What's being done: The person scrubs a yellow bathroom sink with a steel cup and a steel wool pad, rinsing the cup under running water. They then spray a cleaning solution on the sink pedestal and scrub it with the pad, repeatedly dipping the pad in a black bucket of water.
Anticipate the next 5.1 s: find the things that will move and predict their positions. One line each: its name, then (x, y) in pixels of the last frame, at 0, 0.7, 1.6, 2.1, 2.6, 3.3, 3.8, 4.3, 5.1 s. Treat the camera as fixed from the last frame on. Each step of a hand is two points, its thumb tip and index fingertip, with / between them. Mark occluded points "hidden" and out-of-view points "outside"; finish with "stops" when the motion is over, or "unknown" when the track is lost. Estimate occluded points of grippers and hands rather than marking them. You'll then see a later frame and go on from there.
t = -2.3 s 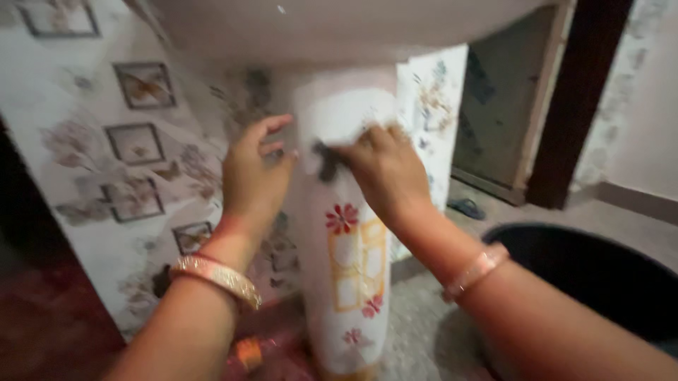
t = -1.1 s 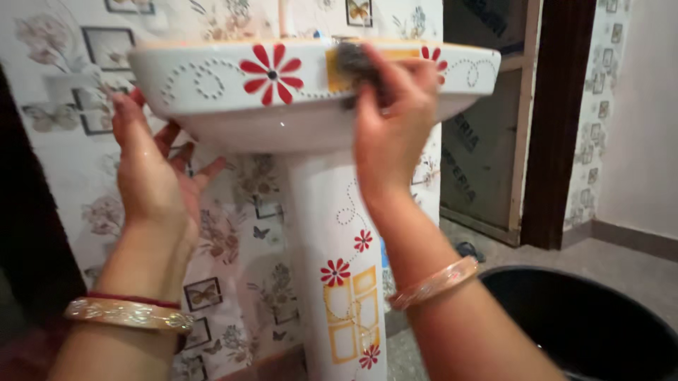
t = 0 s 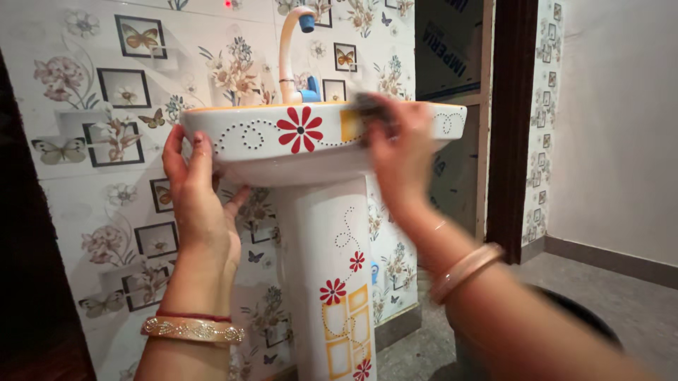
steel wool pad: (373, 112) (405, 158) (374, 200) (323, 204) (373, 207) (369, 180) (298, 201) (314, 223) (337, 254)
left hand: (197, 139)/(183, 126) (187, 174)/(182, 159) (316, 219)/(293, 191) (324, 222)/(301, 189) (324, 233)/(297, 196) (329, 231)/(298, 199) (281, 239)/(282, 241) (301, 324)/(305, 316) (331, 273)/(334, 248)
right hand: (376, 120)/(373, 93) (392, 159)/(423, 156) (376, 203)/(381, 195) (333, 210)/(331, 194) (373, 211)/(368, 207) (373, 197)/(374, 190) (319, 204)/(308, 187) (318, 359)/(306, 342) (351, 258)/(339, 248)

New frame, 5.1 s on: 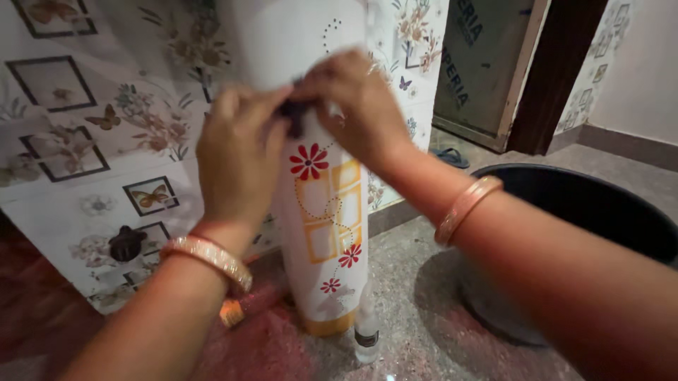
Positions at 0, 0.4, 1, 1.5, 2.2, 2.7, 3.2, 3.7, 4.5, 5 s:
steel wool pad: (296, 109) (334, 175) (361, 144) (366, 203) (255, 192) hidden hidden hidden (275, 199) (275, 90)
left hand: (283, 134)/(284, 96) (319, 172)/(325, 153) (312, 160)/(254, 120) (313, 168)/(274, 145) (242, 166)/(255, 170) (248, 240)/(262, 242) (263, 308)/(269, 309) (275, 330)/(282, 330) (269, 225)/(278, 223) (251, 146)/(259, 144)
right hand: (317, 116)/(297, 99) (348, 166)/(336, 159) (359, 129)/(357, 128) (363, 196)/(362, 193) (280, 201)/(266, 192) (274, 250)/(274, 244) (271, 321)/(269, 315) (299, 350)/(291, 333) (304, 210)/(284, 204) (307, 106)/(285, 95)

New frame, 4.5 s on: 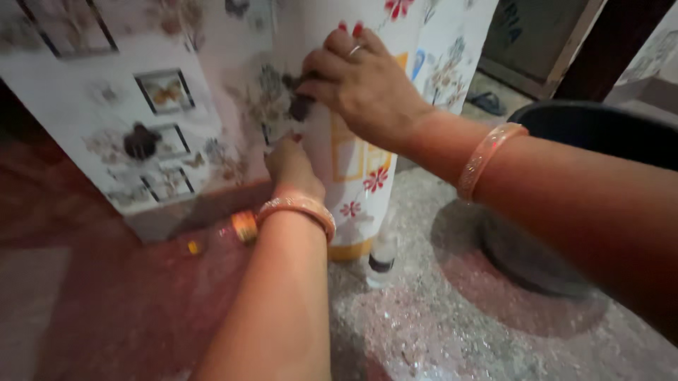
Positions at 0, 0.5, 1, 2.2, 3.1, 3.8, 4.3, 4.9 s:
steel wool pad: (300, 98) outside outside outside hidden hidden hidden hidden
left hand: (287, 137)/(297, 138) (275, 18)/(283, 25) outside unknown
right hand: (334, 116)/(310, 106) outside outside outside unknown

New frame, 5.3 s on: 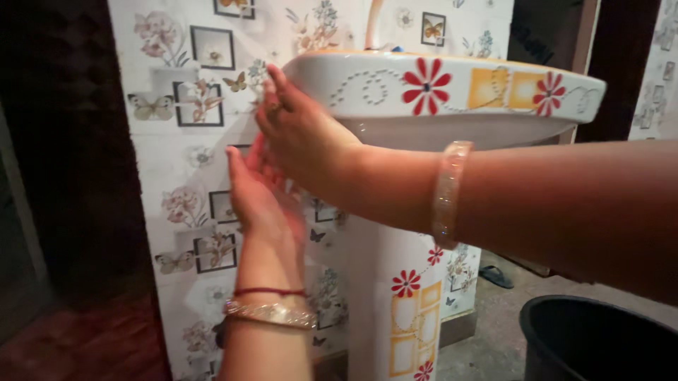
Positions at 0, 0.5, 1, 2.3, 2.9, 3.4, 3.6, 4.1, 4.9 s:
steel wool pad: (336, 100) (354, 126) (364, 141) hidden hidden hidden hidden hidden hidden
left hand: (230, 151)/(270, 127) (263, 185)/(291, 167) (317, 197)/(338, 186) (322, 218)/(335, 226) (334, 234)/(346, 243) (328, 265)/(336, 273) (329, 311)/(329, 315) outside outside
right hand: (297, 166)/(281, 121) (294, 153)/(284, 123) (357, 169)/(356, 152) (358, 228)/(353, 198) (372, 328)/(368, 308) (369, 290)/(365, 263) (358, 378)/(356, 360) outside/(355, 361) outside

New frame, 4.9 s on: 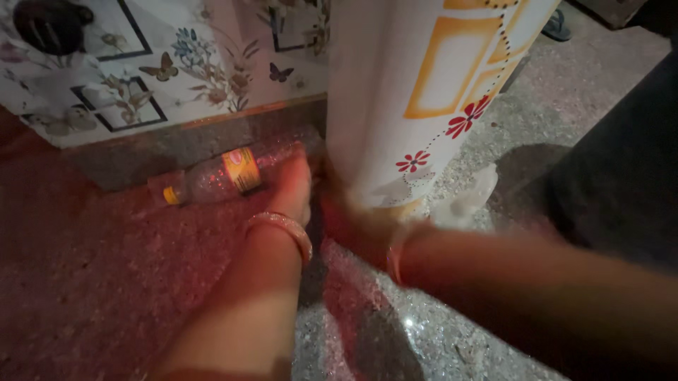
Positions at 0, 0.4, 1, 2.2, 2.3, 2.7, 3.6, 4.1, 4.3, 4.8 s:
left hand: (298, 144)/(301, 153) (270, 90)/(279, 107) outside outside outside outside unknown
right hand: (318, 155)/(316, 125) (325, 128)/(320, 90) outside outside outside unknown

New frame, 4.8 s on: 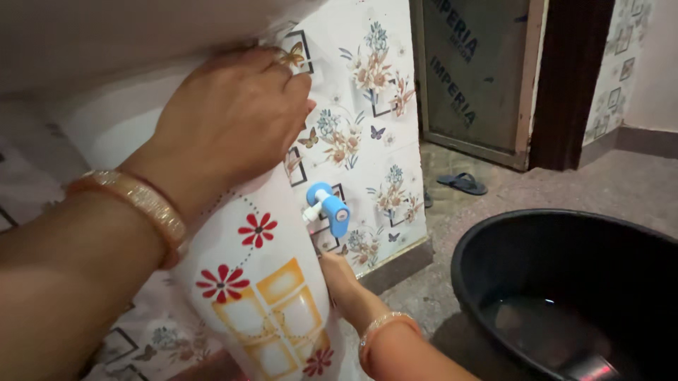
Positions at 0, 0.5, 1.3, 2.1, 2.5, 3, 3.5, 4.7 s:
steel cup: (588, 367) (588, 367) (588, 367) (588, 367) (574, 360) (560, 333) (556, 361) (306, 231)
left hand: (308, 110)/(290, 100) (328, 248)/(331, 230) (362, 320)/(365, 316) (515, 327)/(510, 322) (526, 327)/(514, 326) (517, 321)/(512, 322) (523, 328)/(516, 329) (345, 257)/(280, 214)
right hand: (305, 245)/(294, 255) (326, 263)/(315, 251) (371, 341)/(377, 352) (586, 335)/(593, 342) (553, 354)/(563, 365) (554, 334)/(549, 315) (554, 354)/(542, 356) (316, 163)/(305, 180)

